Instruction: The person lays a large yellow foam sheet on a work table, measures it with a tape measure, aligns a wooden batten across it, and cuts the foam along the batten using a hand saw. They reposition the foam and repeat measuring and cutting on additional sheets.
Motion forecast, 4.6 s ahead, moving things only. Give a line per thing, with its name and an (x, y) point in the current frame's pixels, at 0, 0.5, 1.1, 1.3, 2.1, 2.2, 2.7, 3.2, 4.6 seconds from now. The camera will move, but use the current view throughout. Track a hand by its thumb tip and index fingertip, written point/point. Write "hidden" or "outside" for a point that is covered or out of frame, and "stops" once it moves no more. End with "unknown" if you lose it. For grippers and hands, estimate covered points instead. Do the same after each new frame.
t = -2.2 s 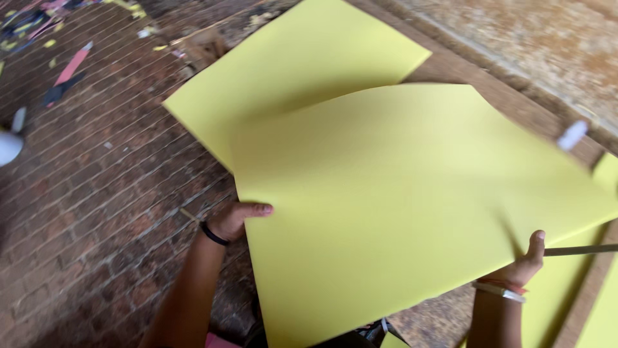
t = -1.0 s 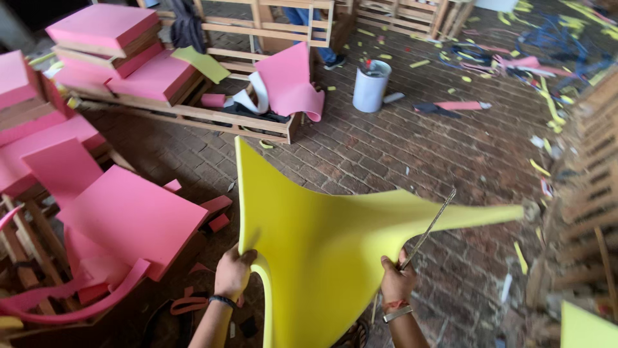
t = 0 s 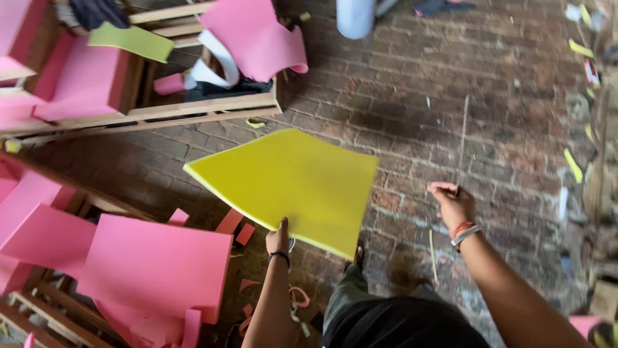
yellow foam sheet: (295, 187) (316, 219) stops
metal saw blade: (463, 145) outside outside outside outside outside outside outside outside
blue and white tape measure: (290, 242) (362, 267) outside outside outside outside hidden hidden hidden
left hand: (285, 210)/(282, 218) (381, 250)/(383, 258) outside outside outside outside outside outside outside
right hand: (431, 185)/(430, 183) (537, 320)/(532, 312) outside outside outside outside outside outside outside

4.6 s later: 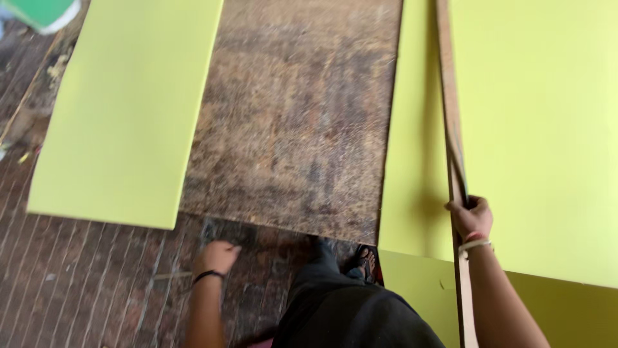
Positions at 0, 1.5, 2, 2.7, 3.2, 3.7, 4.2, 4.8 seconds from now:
wide yellow foam sheet: (512, 135) (357, 125) (341, 124) (238, 148) stops
long wooden batten: (454, 159) (574, 154) (528, 147) stops
metal saw blade: (458, 169) (540, 174) (470, 180) (325, 159) (499, 169) (450, 158) (259, 205) (247, 208)
blue and white tape measure: hidden hidden hidden (285, 203) (206, 174) (211, 169) (238, 174) (245, 179)
left hand: (237, 248)/(230, 256) (253, 144)/(237, 152) (225, 128)/(215, 139) (291, 184)/(298, 177) (219, 181)/(217, 178) (225, 173)/(223, 170) (246, 177)/(244, 176) (252, 179)/(249, 179)
right hand: (446, 202)/(466, 199) (512, 208)/(539, 210) (463, 179)/(471, 170) (304, 201)/(307, 205) (448, 187)/(450, 188) (439, 184)/(437, 190) (251, 223)/(261, 216) (239, 232)/(247, 216)

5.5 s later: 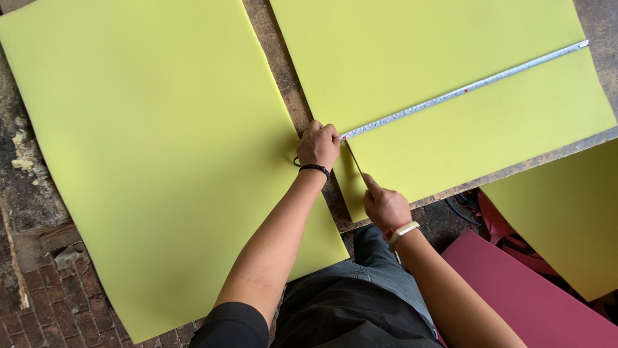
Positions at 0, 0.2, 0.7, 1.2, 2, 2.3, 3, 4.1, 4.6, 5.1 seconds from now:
metal saw blade: (357, 164) (360, 171) (398, 156) (387, 120) (316, 44) (308, 32) (303, 26) outside outside (490, 75)
blue and white tape measure: (329, 141) (329, 140) (328, 133) outside outside outside outside (374, 106) (331, 139) (237, 156)
left hand: (336, 137)/(333, 139) (335, 135)/(333, 138) (332, 132)/(332, 134) (292, 5)/(293, 8) (286, 2)/(283, 6) (287, 2)/(285, 6) (289, 5)/(286, 10) (357, 115)/(350, 113) (316, 140)/(312, 141) (243, 147)/(228, 140)
right hand: (369, 194)/(365, 179) (368, 194)/(363, 176) (398, 183)/(398, 163) (391, 144)/(390, 127) (323, 64)/(322, 48) (316, 54)/(314, 39) (315, 57)/(311, 44) outside (594, 55)/outside (467, 119)/(491, 112)

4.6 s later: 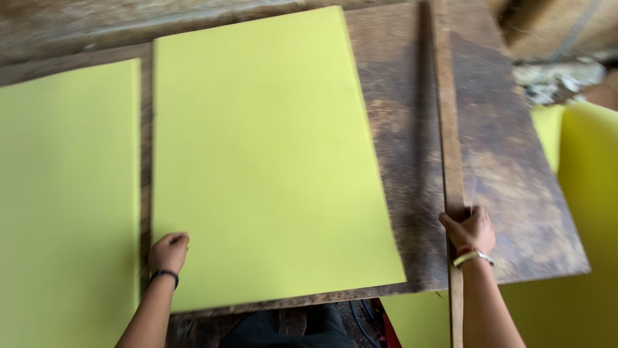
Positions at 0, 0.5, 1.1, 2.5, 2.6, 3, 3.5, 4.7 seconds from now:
wide yellow foam sheet: (266, 159) (266, 159) (281, 171) (291, 226) stops
long wooden batten: (449, 159) (294, 174) (207, 186) (175, 233) (176, 233) (177, 232) (183, 186) (162, 146)
metal saw blade: (464, 193) (337, 215) (261, 231) (207, 291) (208, 291) (212, 287) (223, 213) (181, 86)
blue and white tape measure: (177, 241) (88, 238) (74, 261) stops
left hand: (188, 235)/(188, 234) (128, 225)/(117, 217) (217, 230)/(210, 217) (217, 201)/(198, 174) (218, 201)/(199, 174) (219, 200)/(200, 173) (210, 182)/(191, 141) (200, 197)/(193, 143)
right hand: (439, 216)/(467, 216) (314, 248)/(337, 246) (241, 265)/(267, 258) (205, 315)/(224, 291) (205, 314)/(224, 292) (206, 312)/(227, 292) (210, 256)/(217, 245) (189, 106)/(188, 92)

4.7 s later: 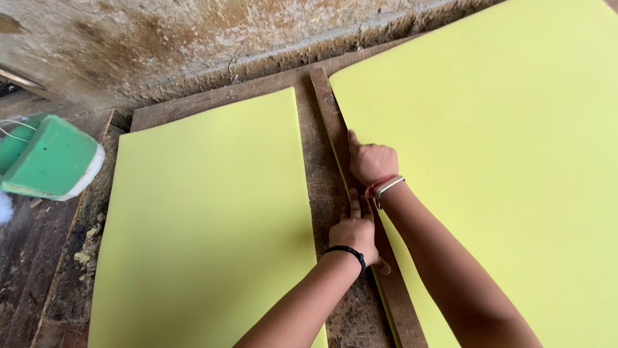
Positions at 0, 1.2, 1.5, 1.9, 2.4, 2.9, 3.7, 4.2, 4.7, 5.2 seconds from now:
wide yellow foam sheet: (492, 174) (492, 174) (492, 174) (492, 174) (492, 174) (492, 174) (446, 167) (305, 127) (317, 189) (274, 208)
long wooden batten: (367, 213) outside (403, 319) (459, 275) outside outside outside hidden hidden hidden
metal saw blade: (343, 118) outside outside outside outside outside (446, 146) outside (0, 228) outside
thin yellow foam strip: hidden hidden hidden (397, 282) (501, 319) outside outside hidden hidden hidden
left hand: (389, 275)/(362, 193) (379, 247)/(366, 206) (390, 327)/(383, 284) (414, 315)/(405, 308) outside/(460, 335) outside outside outside/(286, 324) (266, 332)/(263, 309) outside
right hand: (355, 142)/(349, 124) outside outside outside outside outside (588, 178)/(565, 176) (74, 327)/(67, 334) (129, 282)/(123, 282) outside

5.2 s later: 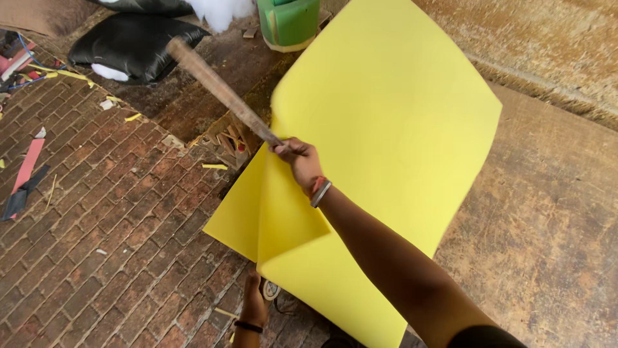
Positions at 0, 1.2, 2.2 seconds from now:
narrower yellow foam sheet: (239, 213) (246, 145) (161, 74)
wide yellow foam sheet: (377, 164) (353, 134) (173, 67)
metal saw blade: (224, 94) (418, 146) (294, 162)
blue and white tape measure: (270, 288) (240, 211) (157, 191)
left hand: (255, 263)/(271, 256) (264, 205)/(266, 197) (171, 177)/(175, 178)
right hand: (281, 148)/(276, 149) (396, 171)/(405, 171) (291, 196)/(299, 188)

